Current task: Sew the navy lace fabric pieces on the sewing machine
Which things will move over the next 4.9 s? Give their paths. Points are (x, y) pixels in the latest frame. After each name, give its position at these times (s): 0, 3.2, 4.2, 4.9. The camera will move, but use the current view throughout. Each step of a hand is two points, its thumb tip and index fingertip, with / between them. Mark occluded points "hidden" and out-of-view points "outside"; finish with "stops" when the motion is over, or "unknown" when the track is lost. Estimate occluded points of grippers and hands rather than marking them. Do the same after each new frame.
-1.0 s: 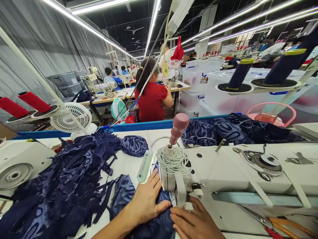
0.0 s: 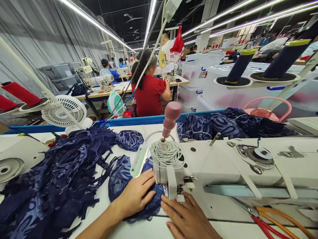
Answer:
navy lace bra piece: (149, 199) (153, 199) (157, 203) (156, 203)
left hand: (153, 191)/(163, 180) (165, 211)/(161, 172) (153, 198)/(162, 190) (153, 194)/(163, 186)
right hand: (168, 217)/(161, 205) (169, 212)/(165, 212) (168, 210)/(162, 207) (164, 213)/(159, 207)

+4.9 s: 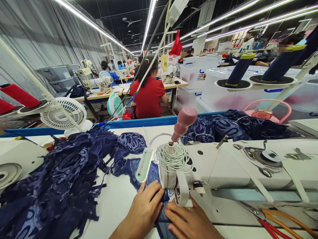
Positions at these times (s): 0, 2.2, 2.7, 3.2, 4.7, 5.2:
navy lace bra piece: (161, 209) hidden outside outside (166, 231) outside

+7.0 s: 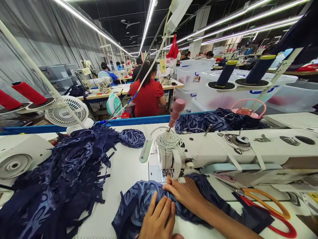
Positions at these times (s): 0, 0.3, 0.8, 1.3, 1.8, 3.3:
navy lace bra piece: (171, 201) (172, 201) (168, 200) (157, 214) (157, 211) (164, 220)
small pink thread snips: (225, 178) (225, 178) (225, 178) (225, 178) (225, 178) (184, 214)
left hand: outside/(177, 204) outside/(177, 206) (157, 188)/(163, 188) (152, 202)/(158, 203) (158, 202)/(157, 207) (167, 204)/(165, 210)
right hand: (165, 183)/(167, 184) (172, 184)/(169, 184) (179, 209)/(174, 209) (169, 206)/(162, 204) (169, 202)/(166, 202) (172, 210)/(171, 211)

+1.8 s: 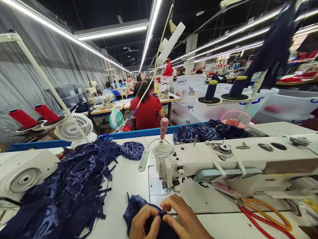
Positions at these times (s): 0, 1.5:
navy lace bra piece: (157, 222) (164, 233)
small pink thread snips: (224, 186) (182, 225)
left hand: (157, 213)/(156, 220) (166, 215)/(165, 224)
right hand: (168, 213)/(165, 213) (171, 222)/(170, 223)

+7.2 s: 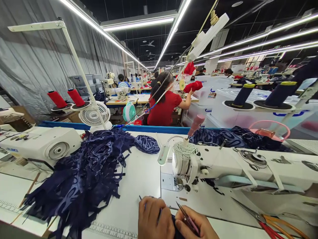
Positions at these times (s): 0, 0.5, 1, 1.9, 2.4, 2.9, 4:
navy lace bra piece: (175, 229) (169, 223) (170, 224) (171, 225) (171, 225) (111, 200) (159, 194)
small pink thread snips: hidden hidden (197, 228) (191, 214) (190, 216) (123, 190) hidden
left hand: (159, 208)/(166, 212) (175, 218)/(172, 221) (175, 219)/(173, 226) (176, 218)/(174, 223) (177, 218)/(173, 225) (109, 180)/(113, 177) (180, 209)/(176, 196)

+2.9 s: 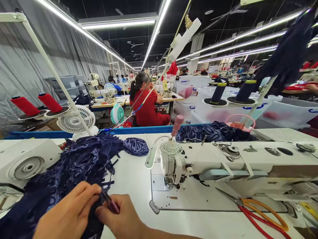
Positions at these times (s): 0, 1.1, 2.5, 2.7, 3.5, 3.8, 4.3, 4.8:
navy lace bra piece: (95, 216) (150, 198) (146, 198) (145, 198) (146, 200) (146, 198) (147, 195) (146, 194)
left hand: (93, 193)/(98, 189) (170, 209)/(167, 196) (169, 204)/(167, 193) (168, 203)/(167, 192) (167, 204)/(168, 193) (166, 200)/(167, 187) (165, 197)/(167, 184) (162, 198)/(168, 189)
right hand: (98, 208)/(111, 214) (178, 200)/(170, 198) unknown

